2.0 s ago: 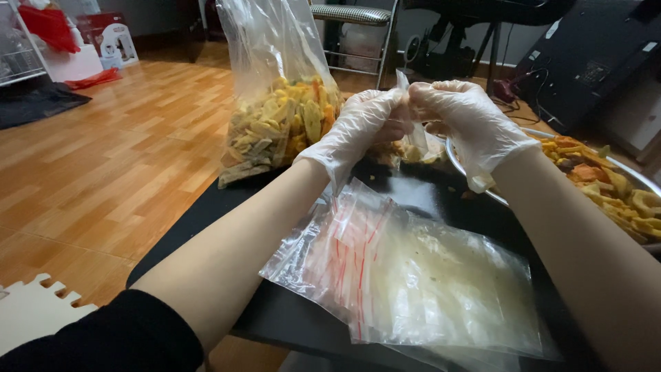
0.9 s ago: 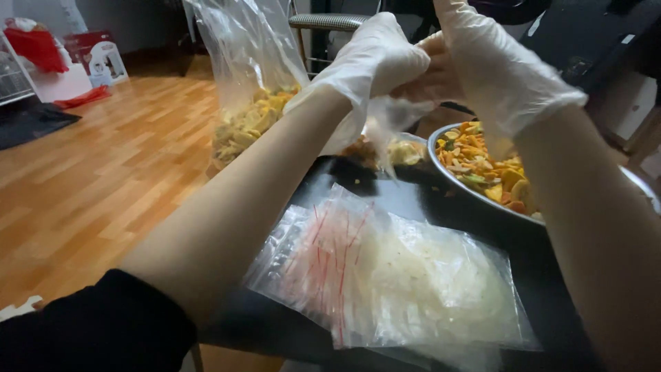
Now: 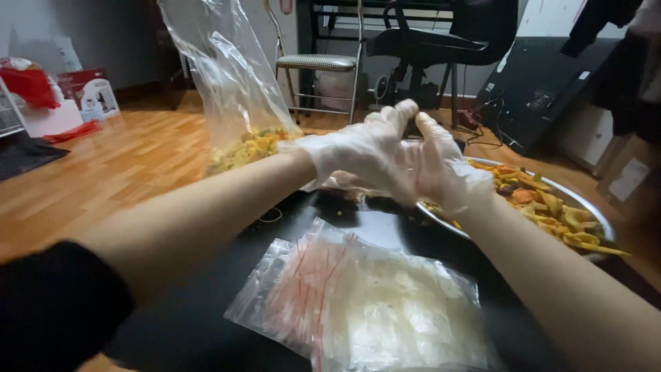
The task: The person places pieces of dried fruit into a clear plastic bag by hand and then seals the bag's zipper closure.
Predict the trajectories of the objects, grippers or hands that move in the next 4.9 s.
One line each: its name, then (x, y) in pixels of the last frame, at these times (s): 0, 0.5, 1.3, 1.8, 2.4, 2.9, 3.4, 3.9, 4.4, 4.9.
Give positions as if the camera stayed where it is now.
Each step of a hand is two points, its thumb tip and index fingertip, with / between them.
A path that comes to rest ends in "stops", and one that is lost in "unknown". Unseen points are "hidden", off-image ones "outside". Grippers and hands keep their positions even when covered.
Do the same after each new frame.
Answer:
small clear zip bag: (387, 170) (383, 179) (366, 192) (369, 200) (385, 203) (387, 201) (386, 196) (386, 200) (388, 199) (393, 197)
first pinch of dried fruit: hidden hidden hidden hidden (477, 174) (450, 148) (366, 214) (358, 226) (360, 224) (364, 224)
handful of orange dried fruit pieces: hidden hidden hidden hidden hidden hidden hidden hidden (491, 164) (440, 141)
left hand: (417, 197)/(422, 130) (393, 201)/(401, 153) (401, 154)/(385, 160) (399, 202)/(393, 177) (423, 208)/(411, 176) (436, 210)/(416, 174) (427, 194)/(410, 168) (425, 204)/(410, 171) (428, 201)/(413, 168) (431, 144)/(440, 139)
right hand: (421, 115)/(412, 132) (396, 112)/(386, 139) (406, 118)/(386, 161) (477, 162)/(487, 175) (477, 186)/(464, 176) (455, 150)/(441, 136) (427, 131)/(417, 131) (490, 188)/(513, 195) (480, 178)/(468, 168) (432, 150)/(420, 149)

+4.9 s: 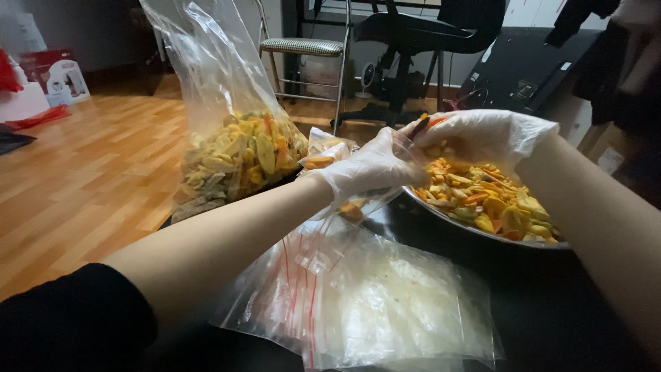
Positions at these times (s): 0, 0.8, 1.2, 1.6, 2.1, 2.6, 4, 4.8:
small clear zip bag: (380, 184) (377, 179) (361, 163) (367, 167) (370, 171) (372, 170) (376, 175) (377, 177)
handful of orange dried fruit pieces: (429, 126) (354, 200) (362, 190) (365, 197) (368, 200) (368, 200) (370, 205) (371, 207)
yellow dried fruit slice: hidden hidden (452, 170) (439, 142) (363, 181) (359, 184) (359, 191) (359, 193)
left hand: (418, 130)/(427, 125) (413, 178)/(407, 160) (365, 126)/(387, 128) (368, 131)/(395, 137) (379, 135)/(404, 143) (375, 133)/(402, 146) (387, 143)/(409, 150) (391, 144)/(409, 148)
right hand: (420, 136)/(408, 134) (431, 116)/(424, 119) (447, 169)/(448, 164) (432, 135)/(434, 144) (385, 118)/(381, 130) (448, 180)/(455, 171) (441, 176)/(436, 165) (424, 166)/(421, 159)

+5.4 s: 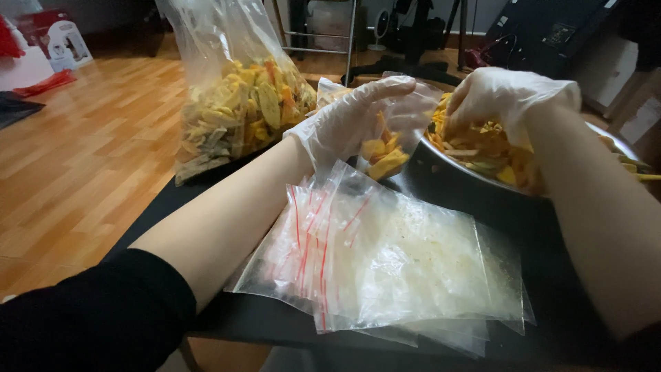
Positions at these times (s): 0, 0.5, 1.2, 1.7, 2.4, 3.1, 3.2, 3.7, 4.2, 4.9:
long yellow dried fruit stick: hidden hidden hidden hidden hidden hidden hidden (457, 51) (390, 137) hidden
left hand: (412, 85)/(432, 92) (415, 90)/(434, 94) (415, 91)/(433, 96) (414, 91)/(431, 94) (421, 100)/(446, 92) (412, 93)/(433, 90) (412, 93)/(431, 92) (410, 95)/(430, 92) (414, 95)/(431, 95) (403, 117)/(428, 125)
right hand: (450, 131)/(443, 121) (427, 76)/(422, 69) (472, 126)/(471, 118) (478, 85)/(478, 73) (413, 64)/(406, 77) (420, 135)/(430, 106) (414, 136)/(419, 114) (468, 44)/(463, 45) (440, 83)/(426, 80) (463, 73)/(460, 78)

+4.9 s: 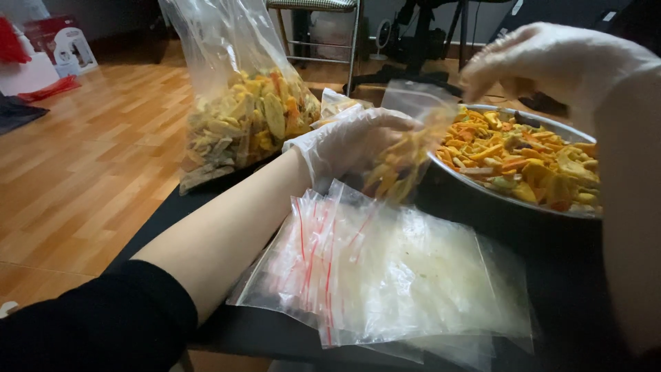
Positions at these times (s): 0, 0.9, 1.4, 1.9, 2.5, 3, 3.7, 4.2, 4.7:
small clear zip bag: (408, 143) (408, 147) (408, 148) (408, 147) (410, 147) (411, 148) (411, 147) (409, 146) (416, 127)
clump of orange and dark dried fruit pieces: hidden hidden hidden (471, 130) (452, 59) (438, 89) (429, 129) (424, 130) (425, 135)
left hand: (407, 129)/(431, 136) (422, 89)/(435, 105) (420, 91)/(441, 115) (425, 94)/(438, 108) (414, 68)/(446, 110) (416, 66)/(456, 109) (403, 92)/(445, 111) (410, 72)/(450, 107) (426, 123)/(437, 119)
right hand: (466, 86)/(463, 90) (447, 75)/(449, 76) (459, 116)/(456, 111) (469, 133)/(461, 124) (452, 57)/(451, 43) (446, 90)/(437, 81) (440, 76)/(427, 91) (435, 97)/(431, 101) (433, 63)/(429, 62)

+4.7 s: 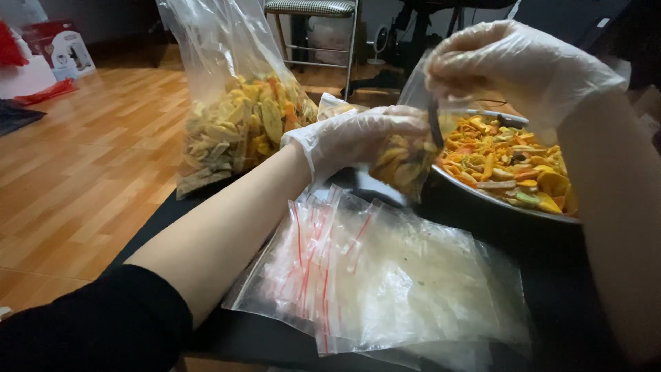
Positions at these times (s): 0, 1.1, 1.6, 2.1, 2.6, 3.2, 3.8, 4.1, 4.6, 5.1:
small clear zip bag: (415, 132) (420, 135) (416, 138) (419, 138) (415, 137) (414, 137) (421, 136) (421, 137) (423, 135) (413, 146)
clump of orange and dark dried fruit pieces: (423, 139) (412, 137) (409, 139) (412, 138) (409, 139) (410, 139) (413, 138) (413, 138) (410, 138) hidden
green dried fruit slice: hidden hidden hidden hidden hidden hidden (459, 79) (454, 91) (436, 126) (420, 140)
left hand: (424, 128)/(436, 124) (413, 161)/(428, 151) (412, 162)/(428, 154) (413, 161)/(428, 152) (412, 162)/(428, 154) (412, 163)/(427, 153) (416, 163)/(430, 156) (419, 164)/(433, 155) (413, 167)/(434, 151) (406, 169)/(418, 166)
right hand: (432, 70)/(428, 68) (484, 147)/(477, 149) (460, 139)/(465, 125) (448, 65)/(448, 77) (441, 138)/(447, 124) (450, 135)/(468, 124) (466, 75)/(472, 80) (451, 92)/(465, 89) (458, 105)/(441, 100) (477, 131)/(473, 129)

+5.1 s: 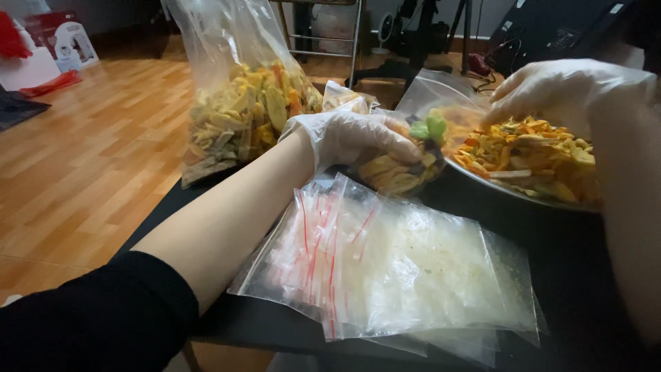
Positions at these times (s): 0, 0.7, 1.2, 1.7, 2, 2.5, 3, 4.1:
small clear zip bag: (421, 134) (422, 135) (420, 136) (419, 137) (421, 136) (421, 137) (424, 138) (401, 118)
green dried fruit slice: (429, 128) (429, 128) (427, 129) (428, 129) (429, 130) (429, 130) (434, 132) (407, 104)
pale dried fruit stick: hidden hidden hidden hidden (508, 138) (478, 82) hidden hidden
left hand: (414, 158)/(427, 155) (421, 154)/(422, 158) (422, 156)/(420, 161) (421, 156)/(418, 158) (424, 156)/(418, 161) (423, 159)/(422, 161) (431, 165)/(416, 163) (419, 132)/(431, 119)
right hand: (488, 119)/(483, 117) (479, 135)/(472, 129) (491, 128)/(490, 123) (502, 108)/(495, 115) (503, 135)/(503, 142) (495, 102)/(493, 94) (464, 102)/(455, 98) (420, 44)/(415, 59)

